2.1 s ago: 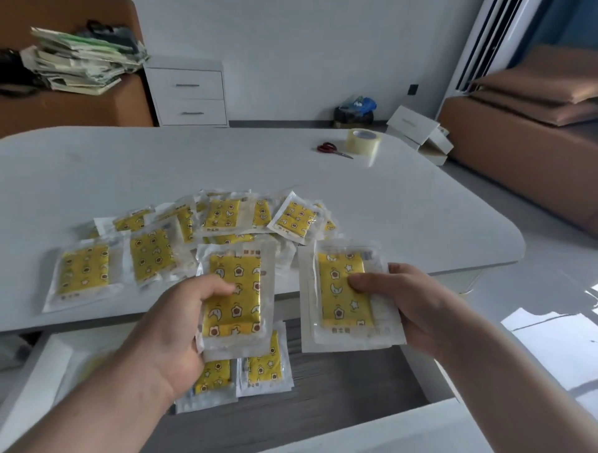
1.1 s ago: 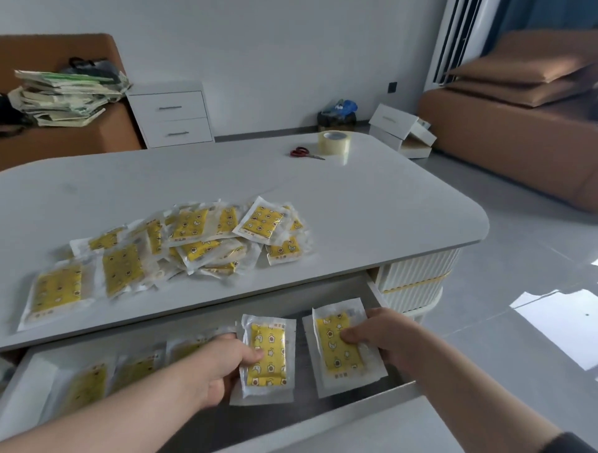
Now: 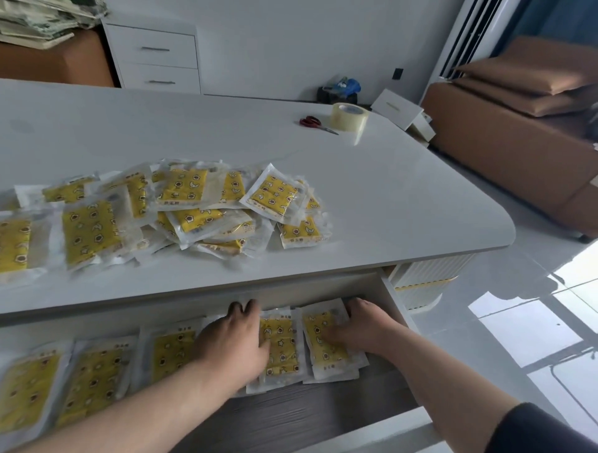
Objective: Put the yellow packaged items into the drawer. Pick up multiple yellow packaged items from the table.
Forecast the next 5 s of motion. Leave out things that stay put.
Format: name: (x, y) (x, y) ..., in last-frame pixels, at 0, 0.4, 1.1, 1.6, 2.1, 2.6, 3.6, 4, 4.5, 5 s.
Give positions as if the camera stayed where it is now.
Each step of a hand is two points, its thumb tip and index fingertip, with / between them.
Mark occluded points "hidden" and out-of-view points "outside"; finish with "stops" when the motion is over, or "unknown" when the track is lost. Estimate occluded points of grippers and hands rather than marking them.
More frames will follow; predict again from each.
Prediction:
yellow patterned packets: (326, 340) (323, 342) (322, 338) (315, 331) stops
yellow patterned packets: (13, 246) (13, 246) (13, 246) (13, 246) (7, 252) (6, 250) outside (29, 219) (102, 235) (102, 222)
yellow patterned packets: (275, 194) (275, 194) (275, 194) (275, 194) (273, 189) (280, 193) (299, 181) (245, 131) (226, 153) (229, 152)
left hand: (274, 329)/(258, 296) (269, 374)/(288, 315) (284, 376)/(290, 309) (139, 212)/(133, 235) (24, 212)/outside (8, 235)/outside outside (27, 214)/(15, 215) (81, 228)/(64, 219) (92, 210)/(71, 198)
right hand: (323, 332)/(340, 308) (346, 376)/(312, 312) (341, 369)/(312, 304) (309, 320)/(340, 326) (255, 176)/(284, 188) (261, 193)/(297, 200) (301, 183)/(300, 175) (244, 130)/(250, 121) (225, 148)/(231, 138) (229, 149)/(234, 140)

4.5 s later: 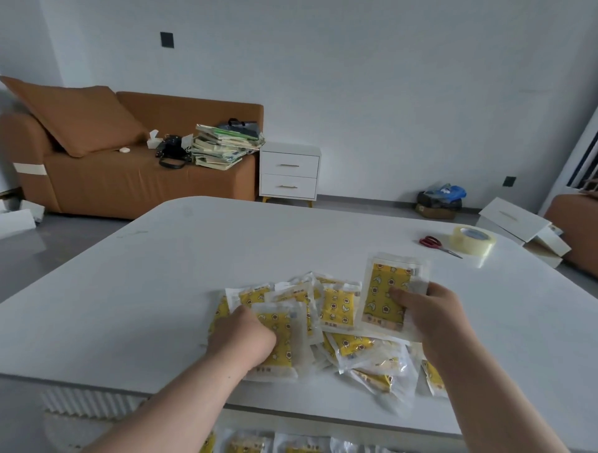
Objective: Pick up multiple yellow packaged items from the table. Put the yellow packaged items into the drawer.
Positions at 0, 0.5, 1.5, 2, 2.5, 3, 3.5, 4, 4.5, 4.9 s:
yellow patterned packets: (273, 340) (276, 330) (199, 277) (193, 273) outside outside outside stops
yellow patterned packets: (389, 296) (390, 295) (283, 319) (284, 298) outside outside outside stops
left hand: (268, 336)/(253, 323) (277, 323)/(263, 309) (203, 275)/(198, 268) (195, 274)/(201, 264) outside outside outside outside outside outside
right hand: (387, 291)/(395, 285) (389, 291)/(396, 286) (281, 314)/(304, 307) (283, 295)/(296, 270) outside outside outside outside outside outside

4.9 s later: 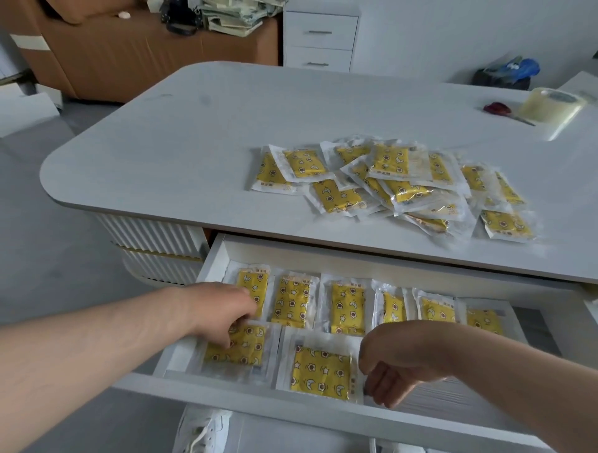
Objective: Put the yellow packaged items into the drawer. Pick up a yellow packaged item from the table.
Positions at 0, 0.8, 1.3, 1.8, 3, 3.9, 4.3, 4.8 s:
yellow patterned packets: (304, 163) (304, 163) (304, 163) (304, 163) (305, 162) (283, 155) (282, 140) (283, 95)
yellow patterned packets: (391, 160) (391, 160) (391, 160) (391, 160) (391, 160) (393, 163) (416, 156) (447, 111)
left hand: (233, 343)/(241, 325) (245, 344)/(259, 324) (239, 370)/(264, 325) (233, 366)/(250, 327) (303, 147)/(270, 159) (278, 138)/(272, 139) (271, 129)/(276, 130) (284, 85)/(293, 81)
right hand: (367, 373)/(364, 372) (312, 346)/(304, 328) (323, 380)/(289, 344) (324, 379)/(290, 338) (420, 130)/(419, 140) (419, 157)/(431, 146) (444, 156)/(431, 151) (464, 93)/(447, 110)

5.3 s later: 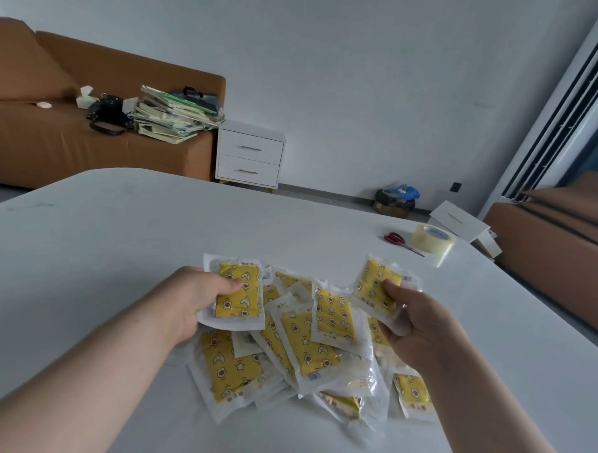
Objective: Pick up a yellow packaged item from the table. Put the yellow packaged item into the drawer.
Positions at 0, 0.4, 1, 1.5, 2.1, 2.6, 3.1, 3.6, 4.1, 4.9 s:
yellow patterned packets: (237, 290) (234, 292) (238, 281) (284, 321) (317, 346) (328, 305) (299, 327) outside outside outside
yellow patterned packets: (379, 287) (347, 315) (341, 316) (365, 296) (433, 273) (457, 282) (452, 298) outside outside outside
left hand: (248, 291)/(239, 288) (244, 291)/(235, 291) (245, 278)/(241, 271) (287, 319)/(279, 318) (303, 326)/(282, 320) (321, 296)/(312, 271) (290, 316)/(303, 302) outside outside outside
right hand: (375, 286)/(379, 287) (344, 311)/(354, 309) (341, 310)/(349, 310) (366, 296)/(373, 294) (428, 265)/(449, 255) (444, 275)/(467, 264) (436, 297)/(430, 292) outside outside outside

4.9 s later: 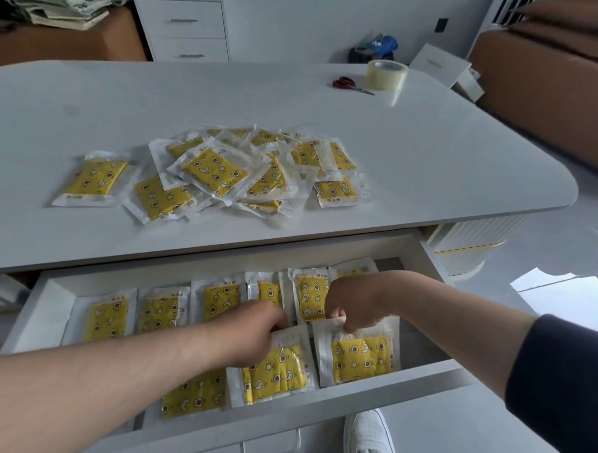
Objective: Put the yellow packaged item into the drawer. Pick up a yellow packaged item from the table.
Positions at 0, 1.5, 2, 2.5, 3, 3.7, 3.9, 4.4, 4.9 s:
yellow patterned packets: (95, 177) (95, 177) (95, 177) (95, 177) (95, 177) (95, 177) (98, 173) (76, 180) (113, 157)
yellow patterned packets: (215, 172) (215, 172) (215, 172) (215, 172) (215, 172) (208, 166) (210, 165) (245, 146) (244, 101)
left hand: (269, 333)/(291, 327) (275, 381)/(305, 343) (273, 381)/(305, 345) (296, 336)/(294, 310) (172, 203)/(174, 208) (92, 163)/(64, 172) (101, 168)/(69, 177) (84, 188)/(67, 188) (117, 166)/(109, 163)
right hand: (342, 324)/(320, 308) (345, 360)/(324, 338) (346, 366)/(325, 337) (326, 309)/(330, 301) (293, 185)/(292, 193) (205, 161)/(235, 155) (209, 166)/(238, 159) (241, 146)/(256, 139) (246, 106)/(253, 98)

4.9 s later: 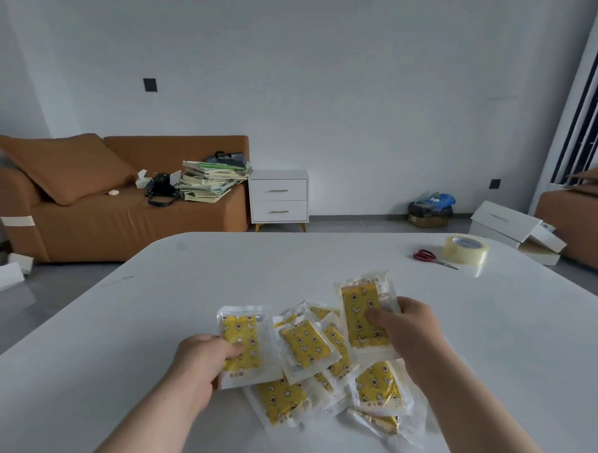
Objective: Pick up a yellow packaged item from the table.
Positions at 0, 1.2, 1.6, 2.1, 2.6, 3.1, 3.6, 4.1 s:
yellow patterned packets: (243, 343) (287, 336) (259, 313) (214, 357) (211, 358) (203, 360) (199, 345) outside
yellow patterned packets: (365, 314) (395, 308) (381, 310) (336, 342) (327, 348) (328, 348) (358, 316) (333, 449)
left hand: (247, 355)/(240, 351) (285, 337)/(282, 336) (268, 318)/(264, 311) (224, 363)/(222, 350) (219, 364)/(217, 351) (212, 363)/(210, 351) (206, 349)/(211, 332) outside
right hand: (364, 313)/(370, 308) (390, 305)/(398, 301) (376, 309)/(382, 304) (342, 330)/(356, 343) (333, 337)/(346, 345) (321, 344)/(345, 343) (351, 310)/(354, 314) (344, 452)/(335, 449)

